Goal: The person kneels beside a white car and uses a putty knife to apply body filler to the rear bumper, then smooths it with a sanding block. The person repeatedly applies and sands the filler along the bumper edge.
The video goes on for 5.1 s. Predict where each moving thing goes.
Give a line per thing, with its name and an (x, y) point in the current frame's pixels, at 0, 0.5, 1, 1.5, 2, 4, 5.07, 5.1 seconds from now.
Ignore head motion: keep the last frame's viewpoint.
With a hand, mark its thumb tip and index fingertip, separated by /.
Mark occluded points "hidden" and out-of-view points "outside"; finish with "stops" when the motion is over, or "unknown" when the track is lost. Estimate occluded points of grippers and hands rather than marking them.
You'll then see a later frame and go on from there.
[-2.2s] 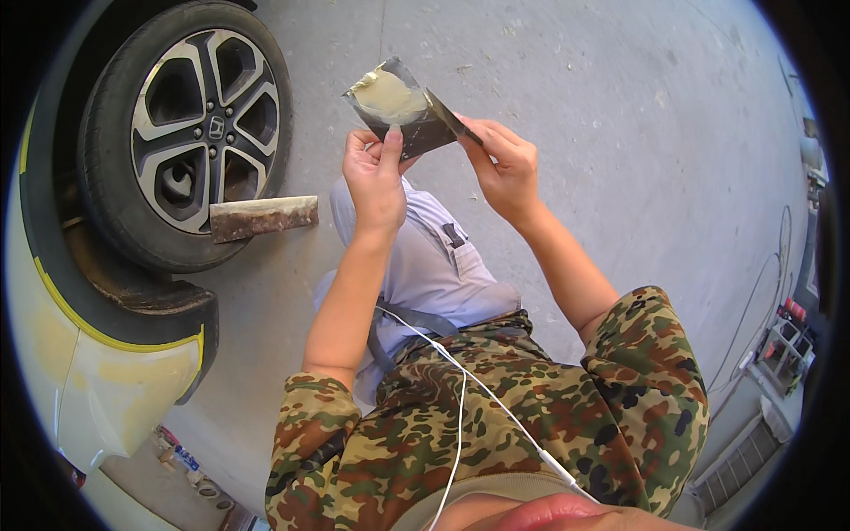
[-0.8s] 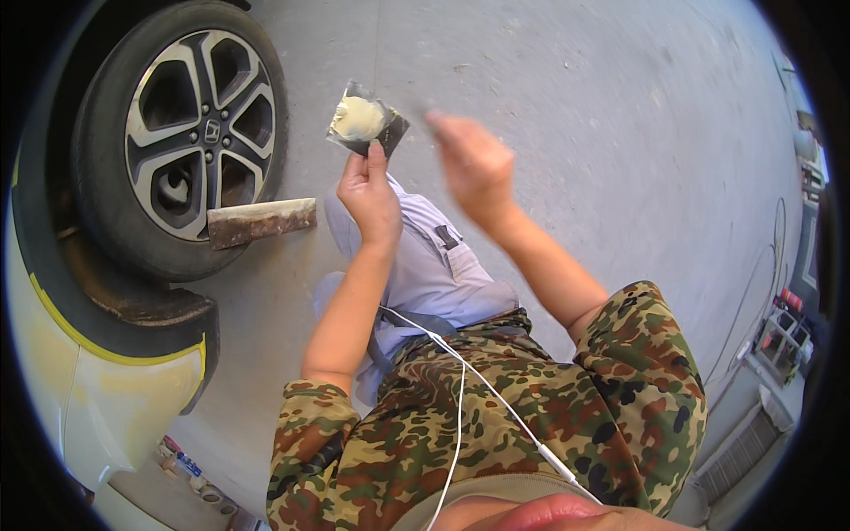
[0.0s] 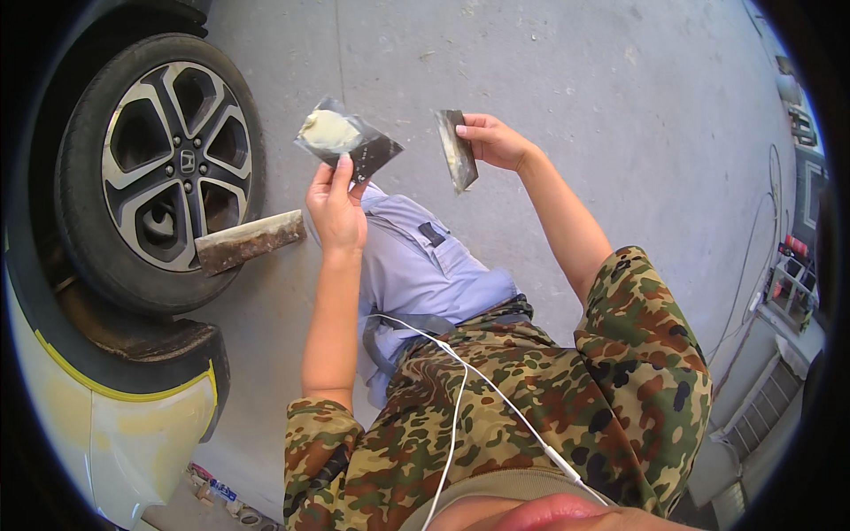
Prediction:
small metal plate with a blob of filler: (345, 139) (403, 115) (592, 57) (606, 74) stops
small dark putty scraper: (456, 150) (461, 135) (605, 85) (613, 101) (579, 88) hidden hidden hidden
long rusty filler spreader blade: (250, 242) (250, 242) (250, 242) (250, 242) (242, 244) (150, 524) (156, 509) (155, 509)
left hand: (343, 158)/(348, 152) (407, 137)/(409, 128) (281, 202)/(283, 196) (268, 263)/(262, 267) (262, 241)/(274, 255) (182, 483)/(179, 504) (190, 467)/(183, 496) (189, 466)/(183, 496)
right hand: (455, 128)/(442, 131) (457, 122)/(442, 110) (609, 77)/(611, 72) (629, 95)/(643, 101) (506, 111)/(507, 105) (165, 528)/(168, 522) (169, 522)/(176, 518) (169, 521)/(176, 517)

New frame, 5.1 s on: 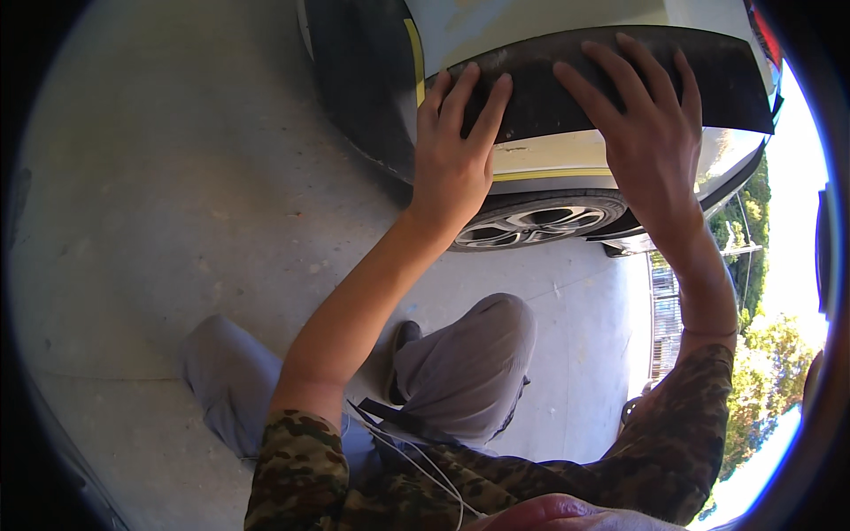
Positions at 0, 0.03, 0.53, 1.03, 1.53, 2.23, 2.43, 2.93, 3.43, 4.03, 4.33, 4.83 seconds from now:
long rusty filler spreader blade: (595, 82) (595, 83) (588, 119) (586, 145) (578, 167) (582, 178) (612, 198) (604, 60) (570, 35) (611, 75) (626, 101) (633, 155)
left hand: (476, 133)/(509, 82) (477, 135)/(510, 86) (478, 159)/(511, 121) (487, 172)/(523, 146) (480, 189)/(517, 166) (482, 216)/(511, 189) (500, 231)/(537, 201) (480, 128)/(502, 81) (475, 107)/(485, 65) (479, 136)/(503, 84) (486, 153)/(520, 102) (506, 189)/(541, 152)
right hand: (608, 104)/(569, 65) (606, 108)/(569, 69) (595, 146)/(574, 110) (597, 172)/(583, 137) (589, 190)/(574, 159) (576, 210)/(565, 183) (602, 226)/(595, 198) (583, 87)/(559, 60) (569, 59)/(539, 43) (600, 89)/(571, 63) (621, 122)/(596, 91) (631, 180)/(618, 143)

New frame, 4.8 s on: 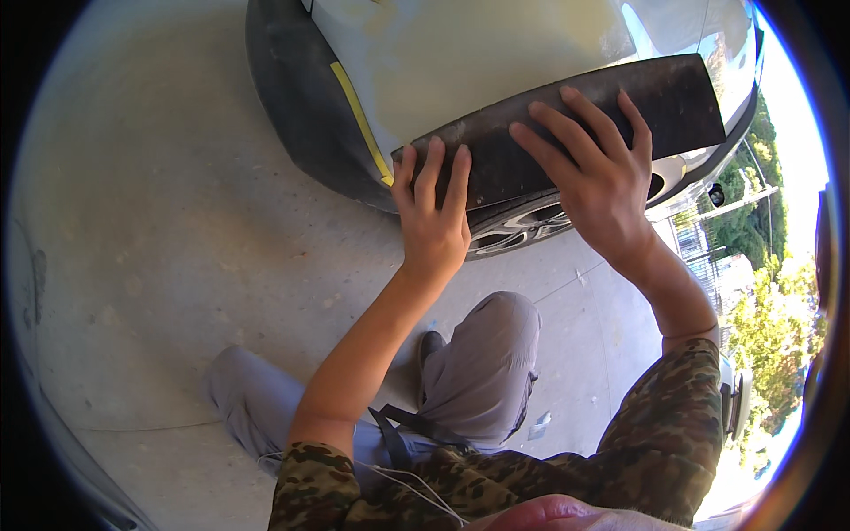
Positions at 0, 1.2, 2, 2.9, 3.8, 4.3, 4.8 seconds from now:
small dark putty scraper: hidden hidden hidden (466, 333) (493, 217) (441, 205) (489, 154)
long rusty filler spreader blade: (564, 130) (582, 174) (494, 211) (411, 153) (427, 166) (400, 177) (336, 182)
left hand: (453, 194)/(469, 154) (469, 238)/(479, 201) (477, 243)/(482, 234) (413, 172)/(416, 160) (439, 202)/(442, 194) (420, 212)/(422, 196) (368, 203)/(362, 191)
right hand: (552, 156)/(526, 126) (554, 207)/(539, 187) (494, 235)/(495, 235) (467, 329)/(479, 341) (497, 206)/(483, 206) (433, 191)/(426, 193) (489, 159)/(485, 152)

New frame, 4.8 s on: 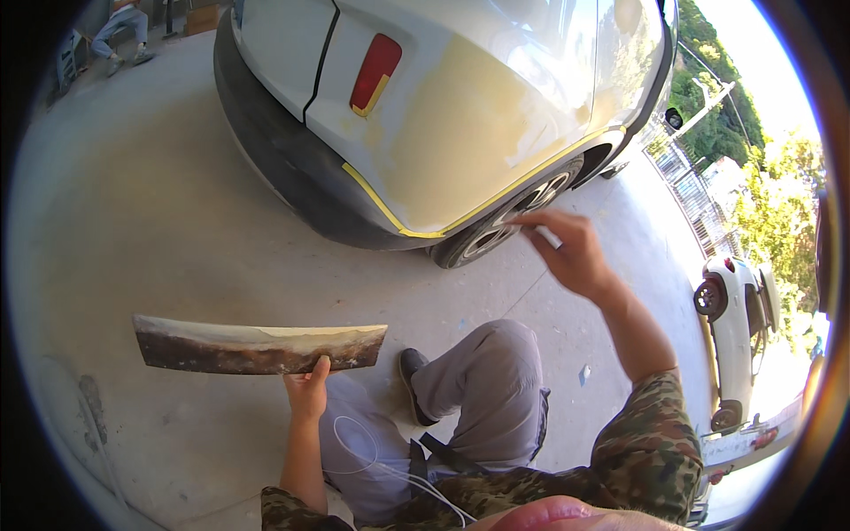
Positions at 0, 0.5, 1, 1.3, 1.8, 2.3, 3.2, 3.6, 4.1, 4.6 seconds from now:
small dark putty scraper: (521, 223) (434, 68) (494, 103) (521, 130) (544, 159) (558, 198) (465, 337) (591, 170) (560, 162) (589, 176)
long rusty filler spreader blade: (260, 346) (264, 360) (263, 364) (262, 365) (252, 366) (252, 367) (280, 340) (266, 345) (256, 352) (260, 351)
left hand: (324, 363)/(307, 340) (324, 370)/(310, 352) (325, 377)/(308, 357) (322, 381)/(305, 362) (315, 386)/(293, 361) (308, 384)/(277, 352) (316, 367)/(302, 326) (303, 365)/(294, 335) (298, 371)/(284, 342) (304, 372)/(285, 340)
right hand: (522, 236)/(512, 223) (464, 78)/(428, 60) (491, 129)/(461, 113) (516, 159)/(493, 146) (535, 183)/(519, 177) (559, 206)/(548, 191) (493, 329)/(473, 326) (584, 189)/(578, 171) (543, 183)/(535, 172) (577, 196)/(566, 184)

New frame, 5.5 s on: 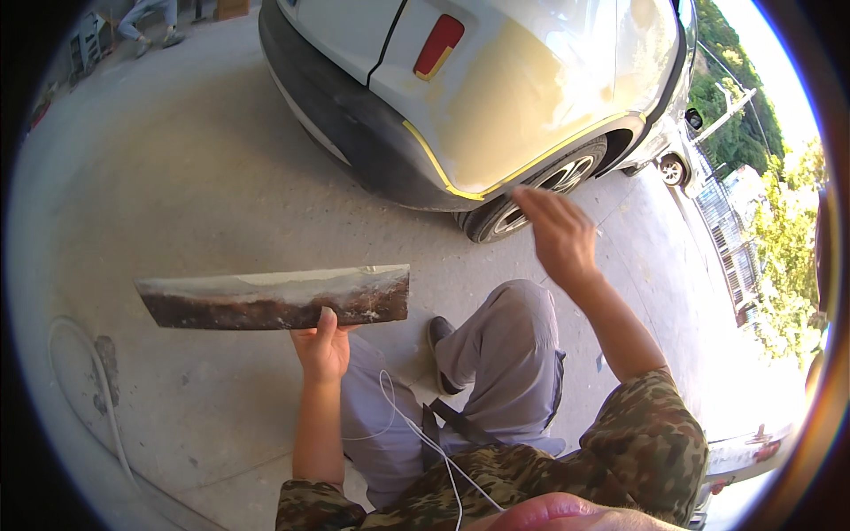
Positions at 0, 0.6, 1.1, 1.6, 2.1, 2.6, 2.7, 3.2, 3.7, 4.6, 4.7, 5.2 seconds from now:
small dark putty scraper: (538, 206) (619, 157) (663, 209) (651, 188) (629, 178) (593, 202) (584, 205) (586, 235) (647, 172) (599, 201) (593, 208) (571, 232)
long rusty filler spreader blade: (275, 299) (282, 288) (283, 325) (266, 306) (265, 311) (257, 315) (258, 315) (261, 313) (267, 310) (258, 321) stops
left hand: (326, 311)/(322, 289) (352, 293)/(334, 256) (348, 316)/(346, 297) (324, 314)/(322, 290) (319, 325)/(310, 296) (314, 332)/(300, 299) (314, 332)/(300, 299) (318, 332)/(305, 296) (326, 327)/(316, 291) (312, 343)/(297, 302) stops
right hand: (531, 212)/(517, 196) (606, 167)/(599, 150) (644, 212)/(641, 194) (626, 184)/(624, 163) (605, 183)/(603, 166) (564, 206)/(569, 193) (557, 209)/(561, 196) (566, 237)/(572, 225) (624, 174)/(620, 147) (565, 205)/(575, 192) (560, 211)/(569, 197) (552, 237)/(555, 222)

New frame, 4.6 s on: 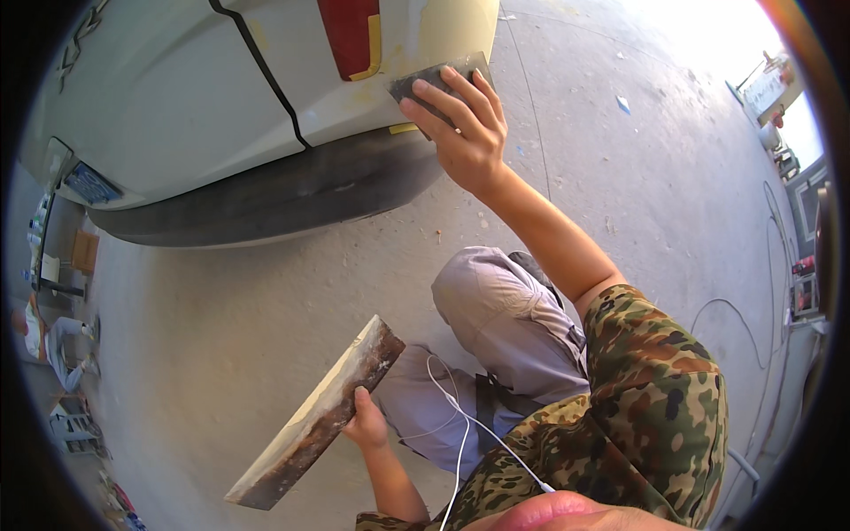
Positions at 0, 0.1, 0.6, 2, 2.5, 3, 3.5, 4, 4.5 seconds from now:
small dark putty scraper: (441, 82) (444, 91) (451, 124) (530, 156) (518, 20) (506, 57) (490, 110) (477, 207) (504, 293)
long rusty filler spreader blade: (317, 414) (317, 416) (317, 416) (335, 365) (335, 381) (336, 382) (338, 380) (344, 355) (339, 335)
left hand: (358, 391)/(326, 376) (358, 392)/(323, 377) (360, 394)/(326, 378) (372, 363)/(350, 336) (373, 379)/(351, 354) (379, 379)/(350, 353) (380, 376)/(351, 350) (382, 364)/(354, 330) (394, 335)/(380, 305)
right hand: (414, 118)/(405, 106) (417, 126)/(407, 113) (439, 145)/(425, 135) (524, 171)/(498, 158) (501, 39)/(476, 16) (484, 86)/(469, 69) (473, 137)/(460, 124) (493, 206)/(470, 177) (498, 295)/(468, 297)

